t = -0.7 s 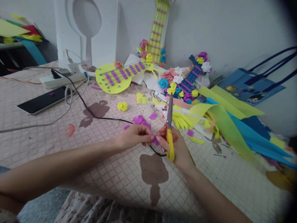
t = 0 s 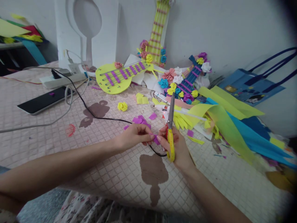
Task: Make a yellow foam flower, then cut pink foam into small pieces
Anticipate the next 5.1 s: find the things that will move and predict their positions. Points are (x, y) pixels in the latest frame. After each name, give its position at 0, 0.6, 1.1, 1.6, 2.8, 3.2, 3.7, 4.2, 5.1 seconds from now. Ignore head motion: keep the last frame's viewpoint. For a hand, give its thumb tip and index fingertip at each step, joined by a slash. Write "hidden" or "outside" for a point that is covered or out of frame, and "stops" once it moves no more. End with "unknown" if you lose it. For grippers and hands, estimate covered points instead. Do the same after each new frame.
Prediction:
scissors with yellow and red handles: (170, 129) (169, 129) (169, 129) (167, 129) (166, 130) (165, 129) (166, 129) (164, 132) (156, 135)
small pink-purple foam piece: (155, 139) (155, 139) (153, 138) (153, 140) (155, 134) (156, 134) (154, 130) (145, 107) (145, 108)
left hand: (156, 138)/(151, 140) (157, 138)/(151, 141) (158, 144)/(154, 146) (159, 149)/(156, 151) (156, 137)/(151, 141) (156, 135)/(151, 138) (154, 129)/(149, 132) (143, 105)/(140, 109) (143, 108)/(141, 111)
right hand: (156, 138)/(162, 132) (156, 138)/(161, 133) (156, 137)/(161, 132) (155, 140)/(160, 133) (153, 141)/(159, 134) (153, 141)/(159, 134) (156, 138)/(160, 135) (160, 138)/(156, 139) (151, 143)/(151, 144)

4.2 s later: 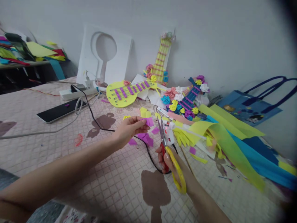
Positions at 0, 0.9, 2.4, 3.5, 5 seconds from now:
scissors with yellow and red handles: (166, 147) (159, 150) (158, 150) (165, 144) (172, 143)
small pink-purple foam piece: (149, 122) (150, 124) (150, 124) (153, 144) (156, 156)
left hand: (148, 121)/(145, 124) (148, 123)/(146, 126) (149, 123)/(146, 126) (158, 146)/(152, 148) (160, 150)/(156, 150)
right hand: (162, 154)/(159, 154) (154, 158)/(153, 159) (153, 157)/(154, 162) (166, 144)/(158, 156) (159, 155)/(163, 150)

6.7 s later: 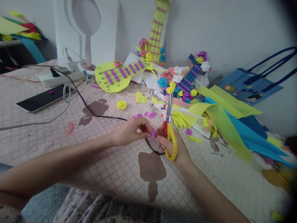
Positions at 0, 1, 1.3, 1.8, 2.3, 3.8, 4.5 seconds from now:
left hand: (151, 136)/(151, 135) (154, 134)/(151, 134) (154, 133)/(151, 130) (154, 134)/(151, 129) (153, 135)/(151, 130) (157, 141)/(153, 141) (156, 137)/(151, 139)

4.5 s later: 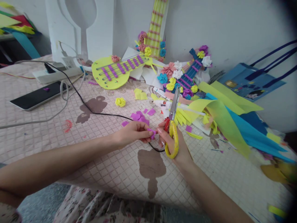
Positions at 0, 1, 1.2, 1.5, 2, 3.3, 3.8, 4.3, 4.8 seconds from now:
scissors with yellow and red handles: (172, 121) (169, 122) (168, 122) (169, 122) (169, 122) (167, 123) (164, 125) (166, 124) (157, 130)
small pink-purple foam piece: (153, 133) (152, 134) (152, 134) (153, 135) (153, 135) (152, 131) (153, 131) (150, 123) (143, 105)
left hand: (156, 134)/(151, 137) (156, 136)/(151, 137) (156, 136)/(151, 138) (156, 131)/(151, 136) (157, 136)/(152, 140) (154, 130)/(149, 133) (154, 130)/(149, 133) (151, 121)/(147, 124) (143, 103)/(139, 108)
right hand: (158, 129)/(161, 128) (154, 132)/(160, 128) (154, 132)/(160, 128) (155, 131)/(161, 128) (155, 132)/(160, 128) (154, 131)/(159, 129) (151, 136)/(156, 131) (154, 132)/(156, 130) (153, 137)/(150, 139)

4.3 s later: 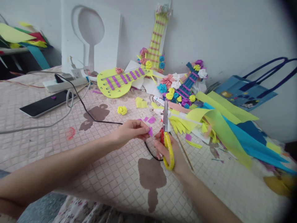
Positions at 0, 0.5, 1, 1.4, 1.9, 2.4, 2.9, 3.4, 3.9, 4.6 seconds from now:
scissors with yellow and red handles: (166, 133) (157, 139) (155, 139) (155, 139) (155, 139) (154, 139) (154, 139) (157, 136) (163, 133) (166, 132)
small pink-purple foam piece: (150, 131) (145, 115) (144, 114) (143, 113) (143, 113) (143, 113) (143, 113) (146, 121) (148, 147) (151, 142)
left hand: (152, 129)/(147, 133) (145, 113)/(141, 117) (143, 112)/(141, 116) (143, 112)/(141, 116) (143, 112)/(141, 117) (143, 112)/(140, 116) (143, 112)/(140, 116) (147, 120)/(143, 124) (152, 147)/(148, 148) (156, 143)/(150, 146)
right hand: (154, 141)/(157, 139) (153, 145)/(150, 147) (151, 146)/(149, 147) (150, 146)/(149, 148) (151, 146)/(151, 150) (149, 147)/(151, 151) (148, 146)/(151, 152) (157, 143)/(151, 148) (152, 143)/(156, 141) (153, 141)/(159, 138)

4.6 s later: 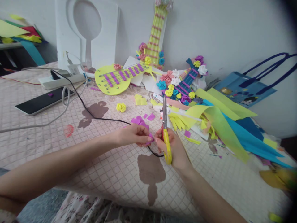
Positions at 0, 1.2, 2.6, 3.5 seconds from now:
scissors with yellow and red handles: (165, 129) (155, 136) stops
small pink-purple foam piece: (151, 139) (143, 117) stops
left hand: (156, 140)/(150, 143) (145, 117)/(141, 120) stops
right hand: (153, 137)/(158, 135) (150, 142)/(152, 146) (149, 144)/(156, 148) (149, 144)/(155, 148)

